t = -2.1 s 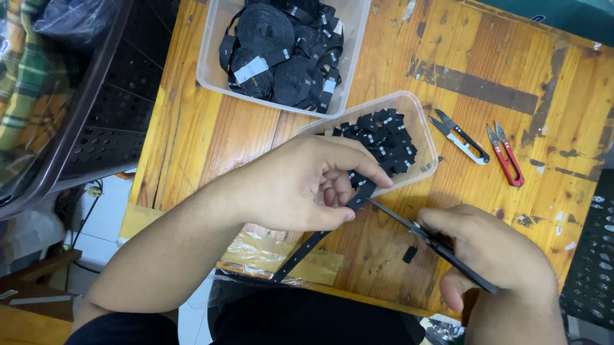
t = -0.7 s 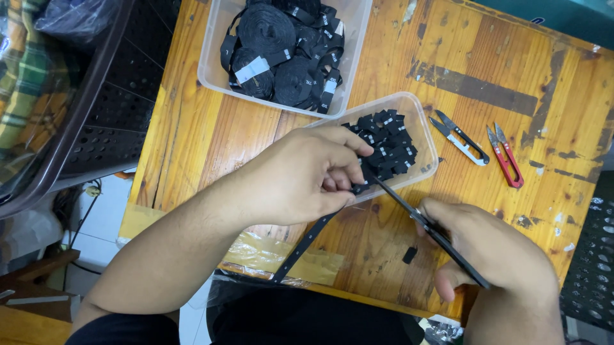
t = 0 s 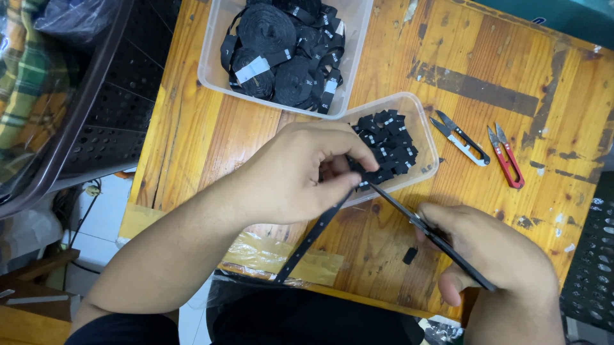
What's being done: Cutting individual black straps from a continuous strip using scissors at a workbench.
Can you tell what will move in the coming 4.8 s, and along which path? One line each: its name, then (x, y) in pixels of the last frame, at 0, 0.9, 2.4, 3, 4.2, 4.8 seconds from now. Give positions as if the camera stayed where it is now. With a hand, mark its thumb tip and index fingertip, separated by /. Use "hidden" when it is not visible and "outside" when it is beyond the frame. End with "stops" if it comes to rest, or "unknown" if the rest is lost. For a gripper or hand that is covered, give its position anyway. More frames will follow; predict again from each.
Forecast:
long black label strip: (319, 227) (316, 240) (321, 227) (312, 229) (309, 237) (312, 241)
left hand: (359, 178)/(374, 172) (351, 216)/(385, 188) (355, 188)/(353, 188) (360, 161)/(362, 145) (356, 204)/(381, 179) (360, 216)/(384, 187)
right hand: (434, 311)/(434, 244) (435, 309)/(427, 248) (428, 303)/(432, 239) (423, 298)/(432, 238) (451, 309)/(434, 245) (439, 311)/(434, 248)

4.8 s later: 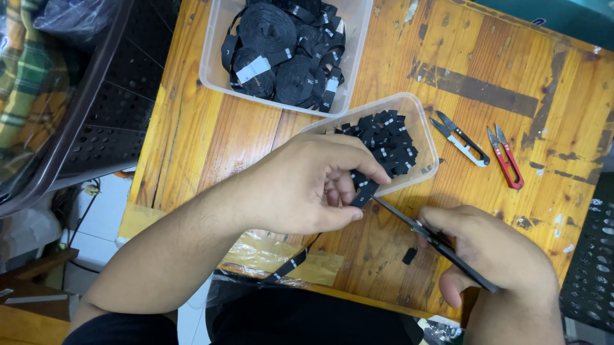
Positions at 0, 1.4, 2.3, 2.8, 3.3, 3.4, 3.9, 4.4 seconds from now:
left hand: (361, 217)/(385, 187) (351, 193)/(372, 182) (352, 208)/(383, 175) (351, 223)/(384, 189) (349, 222)/(387, 188) (350, 222)/(388, 188) (349, 222)/(390, 189) (342, 196)/(379, 154)
right hand: (439, 311)/(434, 248) (428, 306)/(443, 245) (436, 309)/(428, 245) (440, 311)/(427, 249) (434, 315)/(432, 248) (444, 313)/(433, 249) (435, 282)/(449, 247) (445, 280)/(447, 247)

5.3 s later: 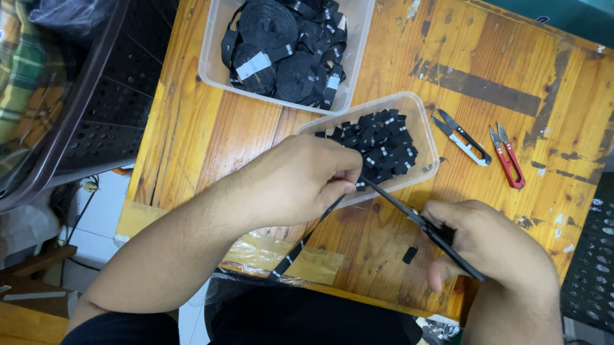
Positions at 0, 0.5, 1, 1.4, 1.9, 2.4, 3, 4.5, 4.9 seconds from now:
long black label strip: (310, 233) (301, 231) (300, 232) (301, 231) (307, 236) (302, 241) (298, 243) (294, 247) (300, 241)
left hand: (343, 181)/(341, 188) (352, 162)/(360, 170) (356, 177)/(391, 138) (357, 160)/(395, 126) (358, 186)/(400, 150) (351, 200)/(395, 174) (352, 204)/(400, 158) (349, 210)/(398, 171) (354, 194)/(391, 153)
right hand: (418, 287)/(448, 238) (418, 285)/(446, 239) (419, 281)/(447, 237) (422, 273)/(437, 233) (424, 287)/(427, 228) (432, 298)/(428, 234) (433, 301)/(431, 235) (442, 268)/(438, 245) (429, 297)/(433, 235)

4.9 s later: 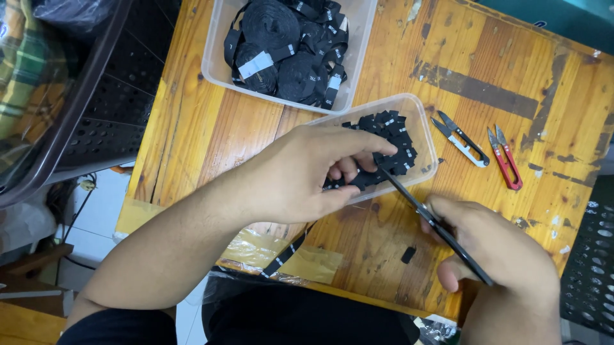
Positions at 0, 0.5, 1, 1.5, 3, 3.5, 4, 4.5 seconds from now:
large black-handled scissors: (431, 220) (431, 233) (429, 232) (427, 234) (421, 237) (421, 238) (435, 227) (523, 243)
long black label strip: (301, 238) (305, 237) (305, 235) (302, 243) (301, 243) (302, 241) (303, 237) (347, 234)
left hand: (355, 192)/(391, 151) (360, 194)/(393, 155) (360, 190)/(390, 148) (365, 201)/(397, 154) (362, 205)/(393, 164) (360, 204)/(392, 162) (352, 190)/(388, 146) (384, 207)/(386, 200)
right hand: (427, 296)/(431, 234) (470, 297)/(435, 249) (455, 308)/(434, 247) (451, 303)/(432, 248) (416, 282)/(425, 252) (409, 281)/(431, 254) (438, 256)/(423, 239) (512, 299)/(385, 267)

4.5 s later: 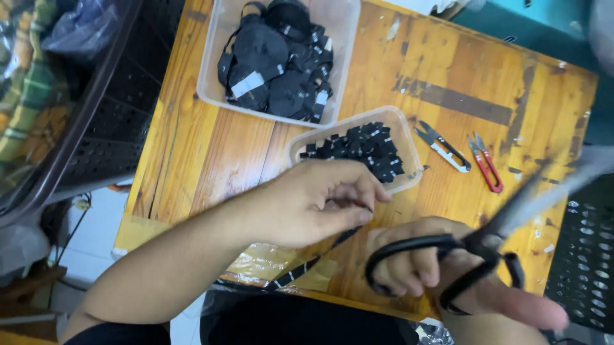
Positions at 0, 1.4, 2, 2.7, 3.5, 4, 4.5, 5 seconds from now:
large black-handled scissors: (485, 243) (463, 270) (476, 231) (437, 243) (440, 245) (440, 247) (502, 185) (498, 172)
long black label strip: (336, 243) (347, 255) (307, 272) (336, 230) (339, 231) (338, 232) (291, 270) (390, 205)
left hand: (368, 217)/(370, 210) (381, 232)/(380, 238) (385, 209)/(382, 213) (362, 188)/(356, 193) (366, 191)/(363, 196) (364, 195)/(365, 197) (379, 207)/(375, 177) (388, 220)/(384, 187)
right hand: (478, 293)/(369, 271) (537, 334)/(415, 315) (543, 298)/(420, 274) (500, 302)/(394, 276) (507, 310)/(397, 280) (509, 318)/(394, 284) (410, 204)/(440, 189) (412, 193)/(438, 178)

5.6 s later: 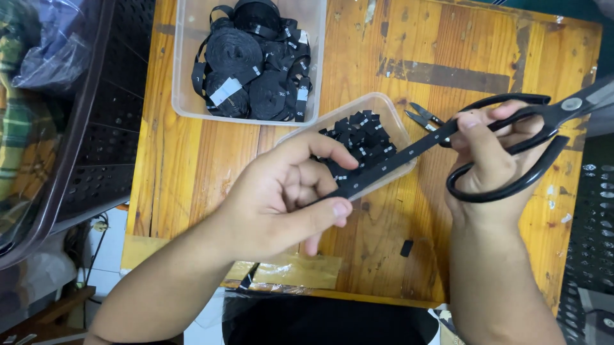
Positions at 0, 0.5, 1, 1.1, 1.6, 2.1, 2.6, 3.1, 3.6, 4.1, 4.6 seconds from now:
large black-handled scissors: (558, 112) (493, 132) (484, 145) (486, 146) (419, 218) (382, 216) (374, 214) (371, 212) stops
long black label strip: (384, 168) (372, 183) (367, 178) (366, 176) (293, 164) (300, 164) (295, 166) (294, 166) (297, 163) stops
left hand: (347, 211)/(350, 171) (367, 206)/(371, 168) (359, 186)/(353, 198) (356, 182)/(353, 194) (315, 158)/(320, 164) (322, 157)/(326, 166) (319, 157)/(321, 168) (319, 157)/(321, 169) (322, 156)/(322, 167) (323, 152)/(325, 162) (323, 151)/(325, 164)
right hand: (469, 115)/(496, 116) (414, 162)/(432, 148) (400, 164)/(423, 152) (401, 167)/(424, 155) (421, 251)/(406, 232) (389, 274)/(382, 233) (373, 269)/(377, 235) (367, 260)/(374, 237) (362, 258)/(375, 234) (355, 249)/(377, 237) (355, 248)/(379, 238)

